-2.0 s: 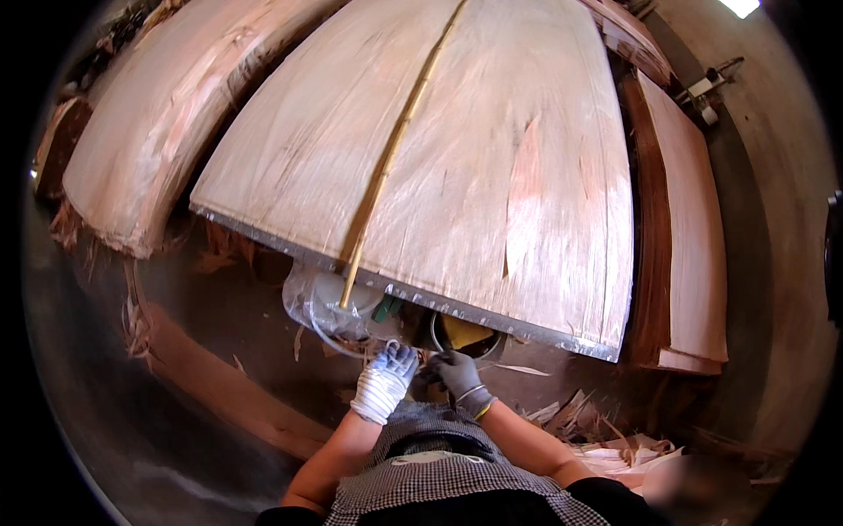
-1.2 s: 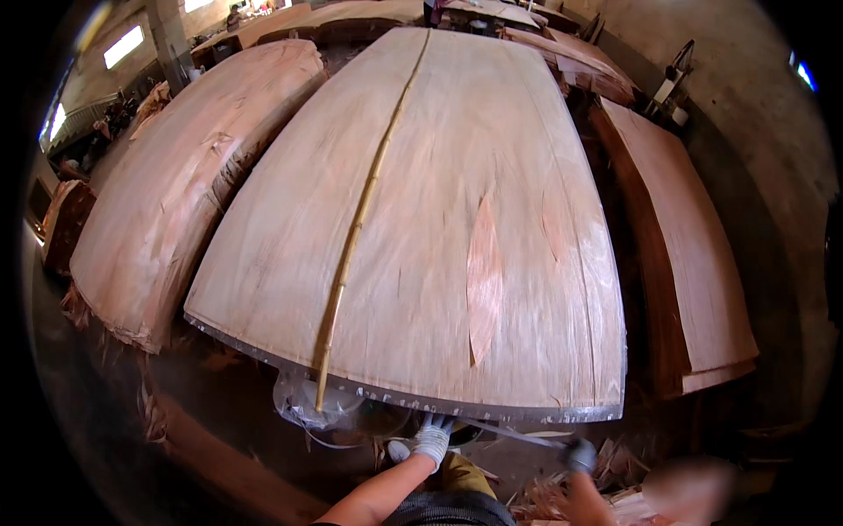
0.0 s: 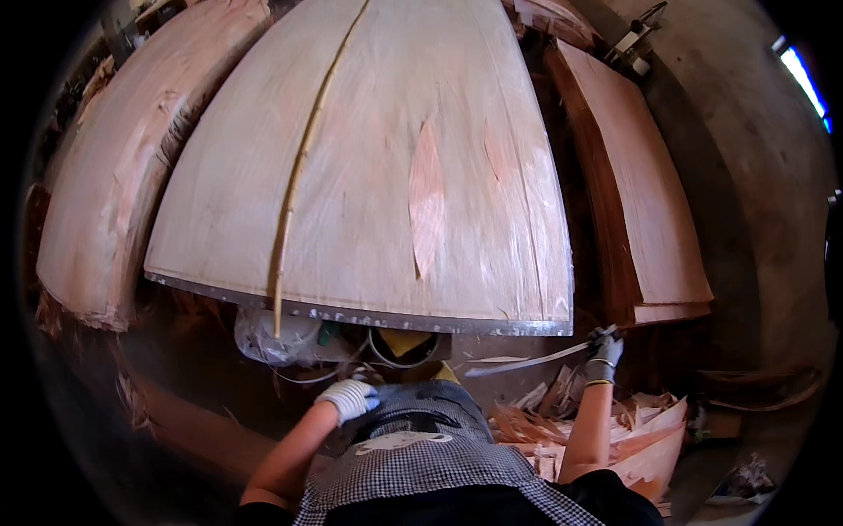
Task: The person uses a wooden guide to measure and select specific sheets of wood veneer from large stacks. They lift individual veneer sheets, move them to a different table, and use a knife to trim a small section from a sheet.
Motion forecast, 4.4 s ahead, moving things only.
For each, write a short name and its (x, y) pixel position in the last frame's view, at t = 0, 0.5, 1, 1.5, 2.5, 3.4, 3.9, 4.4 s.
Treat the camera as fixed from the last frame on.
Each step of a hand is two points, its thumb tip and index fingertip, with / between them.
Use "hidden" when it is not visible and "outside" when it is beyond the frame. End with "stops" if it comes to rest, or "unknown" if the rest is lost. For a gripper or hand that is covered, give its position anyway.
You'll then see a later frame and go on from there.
small dark knife: (602, 335) (529, 191) (501, 175) (490, 123) (448, 135) (455, 205) (441, 273) hidden
white tape strip: (529, 360) (538, 212) (508, 186) (515, 158) (475, 160) (433, 196) (434, 277) (416, 283)
left hand: (378, 402)/(373, 396) (462, 223)/(459, 210) (489, 188)/(485, 172) (480, 135)/(475, 120) (404, 138)/(401, 132) (405, 211)/(400, 199) (429, 295)/(422, 275) (362, 292)/(350, 274)
right hand: (601, 324)/(598, 327) (521, 196)/(523, 202) (498, 177)/(505, 184) (488, 128)/(490, 134) (446, 138)/(446, 144) (452, 212)/(452, 217) (441, 274)/(442, 272) (464, 291)/(476, 287)

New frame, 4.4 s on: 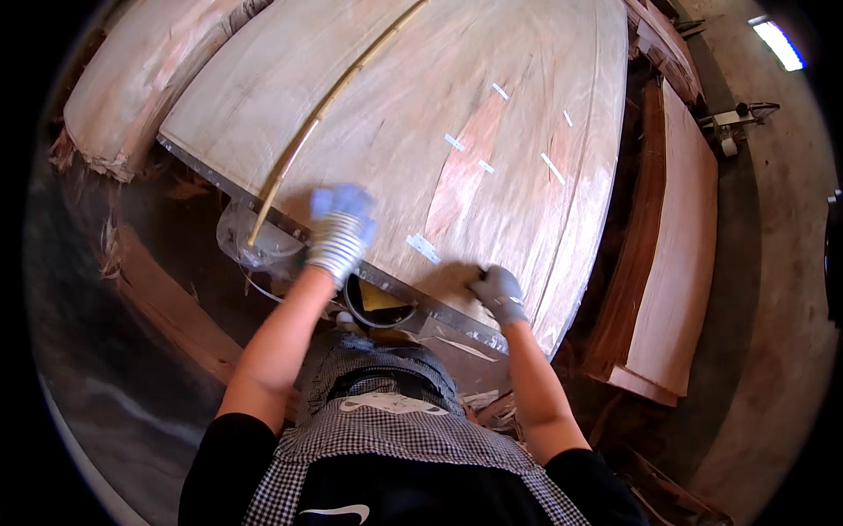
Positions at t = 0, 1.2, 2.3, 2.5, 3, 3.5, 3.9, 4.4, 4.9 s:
bamboo stick: (340, 87) (209, 177) (286, 246) (307, 265) (334, 217) (494, 306) (597, 384) hidden hidden
patched veneer sheet: (421, 105) (301, 37) (267, 3) (288, 6) (399, 34) (558, 156) (640, 230) (693, 294) (713, 325)
small dark knife: hidden hidden hidden hidden hidden (455, 411) (581, 436) (656, 442) (689, 430)
left hand: (363, 230)/(360, 207) (159, 95)/(162, 79) (137, 79)/(147, 73) (152, 104)/(160, 100) (196, 127)/(202, 127) (299, 164)/(304, 162) (477, 254)/(471, 257) (595, 339)/(584, 343) (605, 391)/(601, 384)
right hand: (467, 279)/(481, 280) (247, 341)/(253, 337) (242, 367)/(247, 366) (259, 399)/(267, 399) (257, 243)/(256, 254) (497, 371)/(481, 371) (614, 409)/(606, 408) (674, 426)/(671, 426) (700, 416)/(697, 416)

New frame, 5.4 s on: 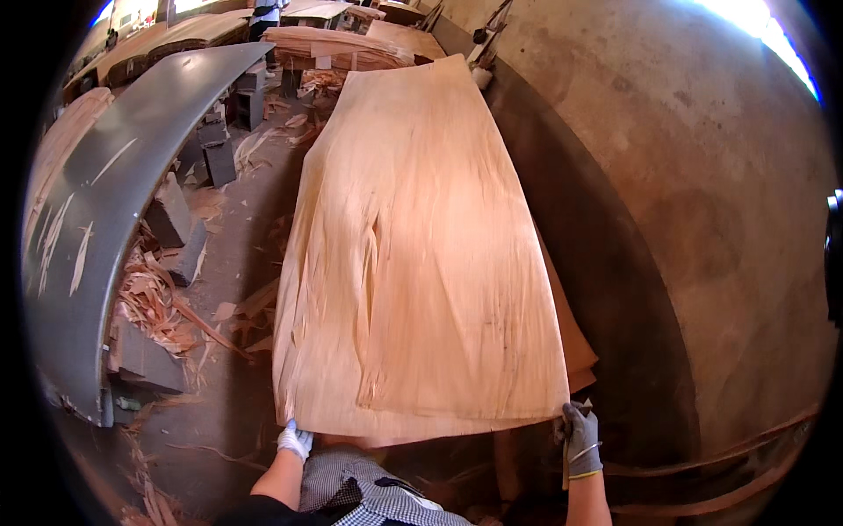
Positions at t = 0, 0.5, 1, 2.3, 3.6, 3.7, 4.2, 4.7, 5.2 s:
bamboo stick: hidden hidden hidden hidden hidden hidden (501, 416) (546, 398) (545, 313)
patched veneer sheet: (415, 256) (442, 257) (427, 266) (412, 320) (425, 338) (425, 335) (446, 315) (455, 294) (474, 289)
left hand: (290, 417)/(298, 418) (329, 400)/(332, 399) (328, 406)/(339, 400) (329, 422)/(335, 424) (325, 421)/(333, 426) (328, 429)/(337, 436) (432, 422)/(430, 407) (425, 429)/(417, 414) (424, 433)/(411, 417)
right hand: (568, 406)/(565, 410) (569, 379)/(568, 375) (539, 384)/(540, 382) (544, 391)/(544, 382) (537, 397)/(541, 388) (535, 401)/(540, 388) (505, 451)/(504, 447) (544, 403)/(544, 404) (572, 415)/(575, 415)

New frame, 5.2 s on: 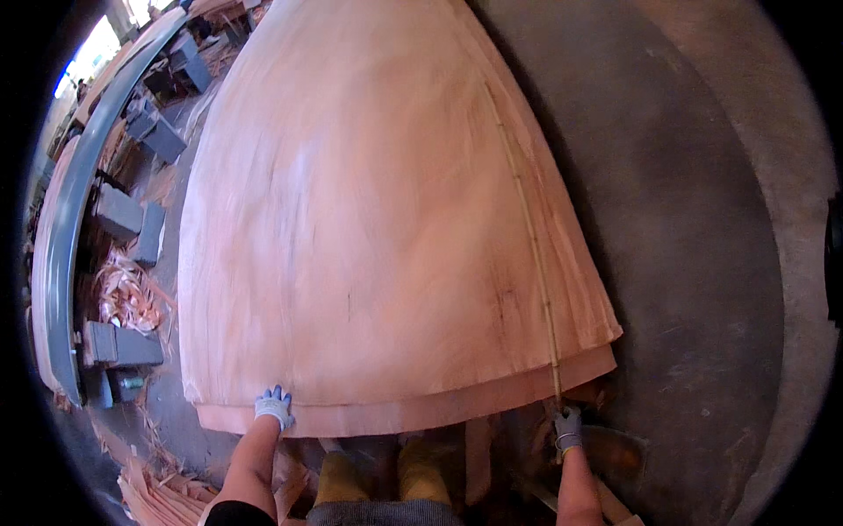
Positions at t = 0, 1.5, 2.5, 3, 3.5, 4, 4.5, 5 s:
bamboo stick: (531, 230) (412, 187) (351, 245) (345, 262) (337, 262) (395, 243) (400, 117) (205, 233)
patched veneer sheet: (382, 204) (310, 269) stops
small dark knife: hidden hidden (328, 400) (322, 403) (317, 406) (320, 421) (325, 440) (332, 465)
narrow veneer scrap: hidden (290, 243) (282, 272) (284, 295) (268, 305) (203, 483) hidden hidden
left hand: (295, 420)/(288, 397) (296, 310)/(289, 300) (291, 295)/(281, 290) (290, 286)/(289, 287) (253, 261)/(262, 265) (234, 501)/(232, 497) (265, 477)/(250, 462) (248, 488)/(248, 480)
right hand: (557, 412)/(565, 411) (398, 393)/(401, 402) (324, 374)/(325, 376) (317, 377)/(318, 379) (309, 386)/(308, 384) (389, 377)/(390, 382) (453, 395)/(461, 409) (304, 416)/(313, 425)

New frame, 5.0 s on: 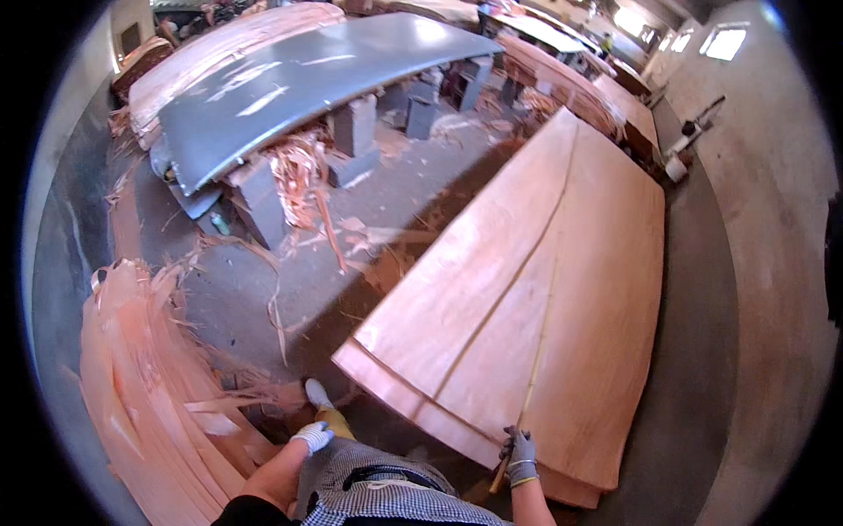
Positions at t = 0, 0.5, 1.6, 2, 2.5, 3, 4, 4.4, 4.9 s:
bamboo stick: (548, 302) (459, 155) (221, 74) (193, 68) (168, 64) (162, 63) (149, 63) stops
cracked veneer sheet: (217, 46) (217, 46) (217, 46) (217, 46) (217, 46) (217, 46) (217, 46) (217, 46) (148, 68)
small dark knife: (503, 460) (381, 334) (187, 150) (160, 125) (142, 107) (132, 107) (131, 124) (131, 129) (129, 102)
left hand: (333, 432)/(326, 423) (217, 359)/(218, 361) (123, 244)/(125, 248) (117, 183)/(120, 185) (99, 215)/(100, 221) (99, 163)/(99, 167) (123, 100)/(123, 102) (128, 100)/(130, 97) (127, 98)/(132, 95)
right hand: (516, 426)/(514, 434) (399, 283)/(398, 291) (192, 127)/(192, 131) (166, 111)/(166, 114) (149, 90)/(148, 93) (138, 94)/(137, 96) (146, 122)/(149, 124) (139, 121)/(140, 122) (133, 97)/(134, 98)

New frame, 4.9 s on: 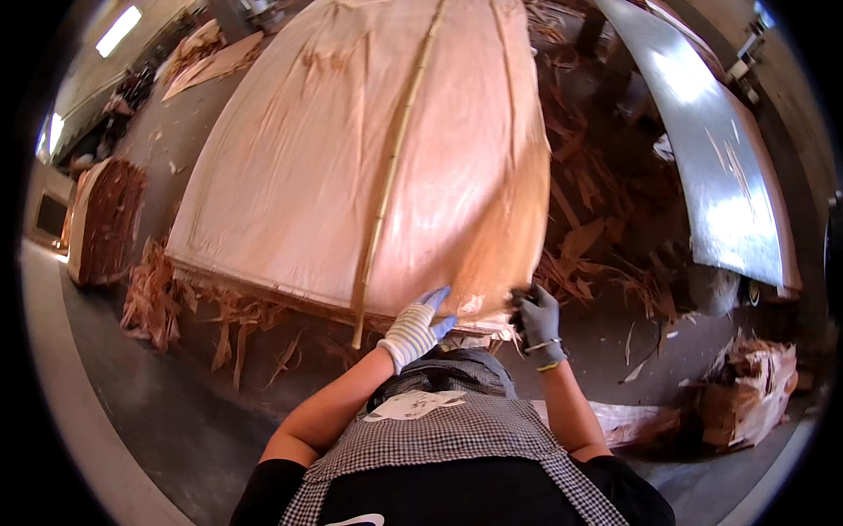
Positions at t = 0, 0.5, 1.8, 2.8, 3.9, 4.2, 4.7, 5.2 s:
cracked veneer sheet: (369, 151) (389, 144) (290, 133) (295, 114) (357, 175) (481, 191) (637, 194) (705, 179)
small dark knife: (518, 322) (424, 336) hidden hidden (513, 454) (583, 451) (704, 391) (745, 344)
left hand: (450, 319)/(444, 290) (315, 195)/(319, 198) (325, 288)/(331, 285) (296, 317)/(305, 324) (285, 331)/(295, 327) (383, 335)/(392, 326) (563, 302)/(560, 308) (653, 275)/(647, 278)
right hand: (514, 295)/(512, 291) (439, 330)/(435, 326) (400, 329)/(399, 337) (314, 330)/(318, 329) (521, 421)/(525, 421) (597, 420)/(599, 416) (713, 364)/(714, 361) (750, 321)/(749, 318)

